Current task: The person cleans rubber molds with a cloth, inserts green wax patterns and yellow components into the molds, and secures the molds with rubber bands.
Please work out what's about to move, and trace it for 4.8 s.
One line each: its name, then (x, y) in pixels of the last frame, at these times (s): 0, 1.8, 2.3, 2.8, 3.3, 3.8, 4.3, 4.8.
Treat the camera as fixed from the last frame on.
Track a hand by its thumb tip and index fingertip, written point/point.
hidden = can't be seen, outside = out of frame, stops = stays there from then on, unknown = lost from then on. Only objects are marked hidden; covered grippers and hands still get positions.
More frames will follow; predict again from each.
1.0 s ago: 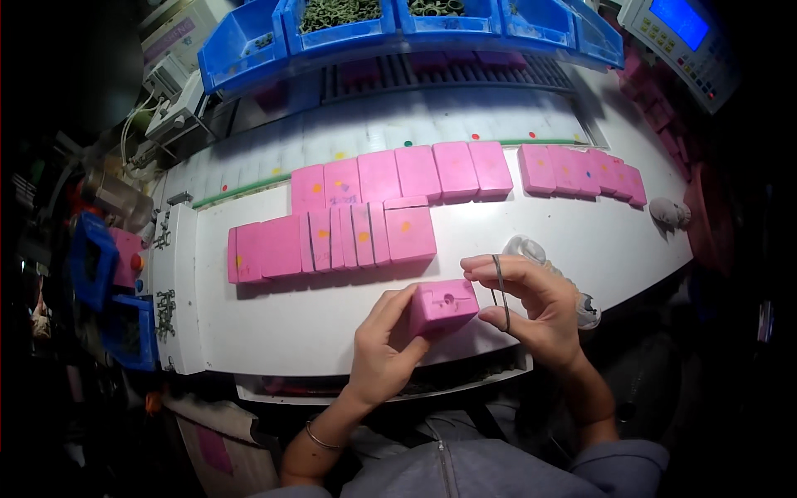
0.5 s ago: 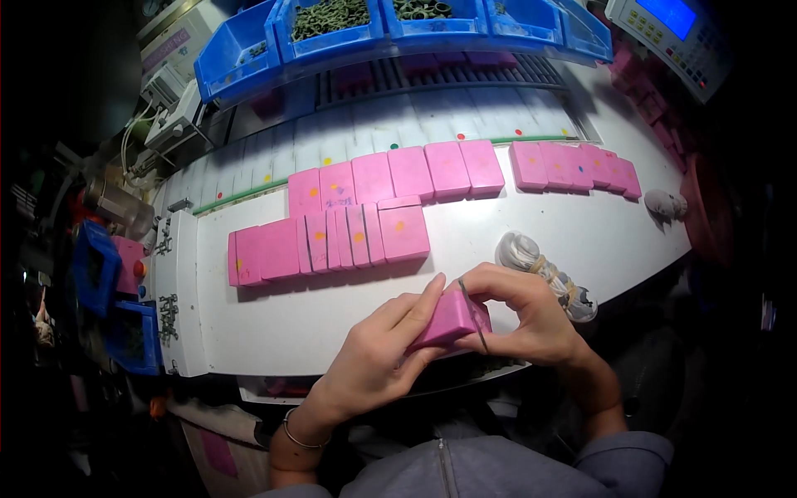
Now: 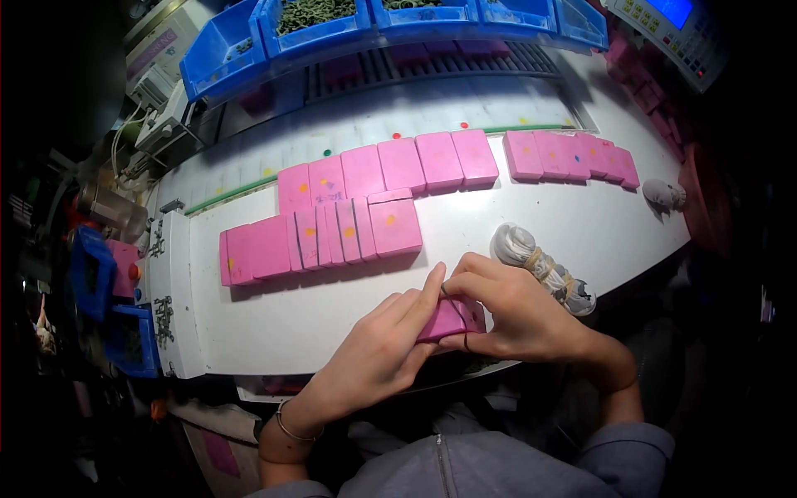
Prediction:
pink rubber mold: (450, 320) (430, 304) (369, 317) (211, 215) (176, 171) (177, 154) hidden hidden
dark rubber band: (460, 317) (437, 308) (409, 304) (227, 194) hidden hidden hidden hidden
pink rubber mold with yellow dot: (395, 223) (395, 223) (395, 223) (395, 223) (389, 230) (409, 223) (409, 282) (410, 300)
dark rubber band: (391, 200) (391, 200) (391, 200) (391, 200) (385, 208) (421, 204) (417, 267) (416, 277)
left hand: (425, 346)/(443, 266) (433, 337)/(434, 262) (406, 314)/(432, 328) (227, 218)/(246, 214) (188, 173)/(174, 177) (346, 217)/(334, 176) (445, 308)/(399, 234) (434, 317)/(391, 246)
right hand: (449, 343)/(445, 295) (475, 326)/(458, 286) (430, 311)/(408, 268) (420, 266)/(411, 198) (417, 278)/(403, 202) (425, 268)/(434, 181) (454, 292)/(449, 263) (454, 285)/(453, 266)

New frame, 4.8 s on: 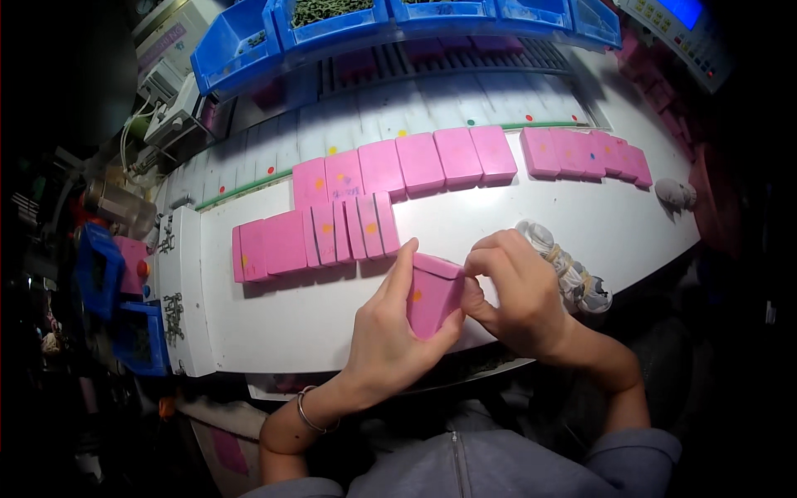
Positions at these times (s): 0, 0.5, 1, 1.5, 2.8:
pink rubber mold with yellow dot: (433, 296) (444, 300) (438, 296) (438, 285) (427, 342)
dark rubber band: (438, 274) (482, 254) (410, 206) stops
green wax pattern: hidden hidden hidden (427, 295) (441, 309)
left hand: (455, 314)/(412, 242) (446, 326)/(446, 267) (441, 329)/(433, 266) (441, 319)/(415, 257) (417, 274)/(465, 307)
right hand: (476, 282)/(476, 262) (490, 274)/(495, 264) (427, 334)/(462, 309) (471, 318)/(469, 304) (450, 275)/(452, 271)

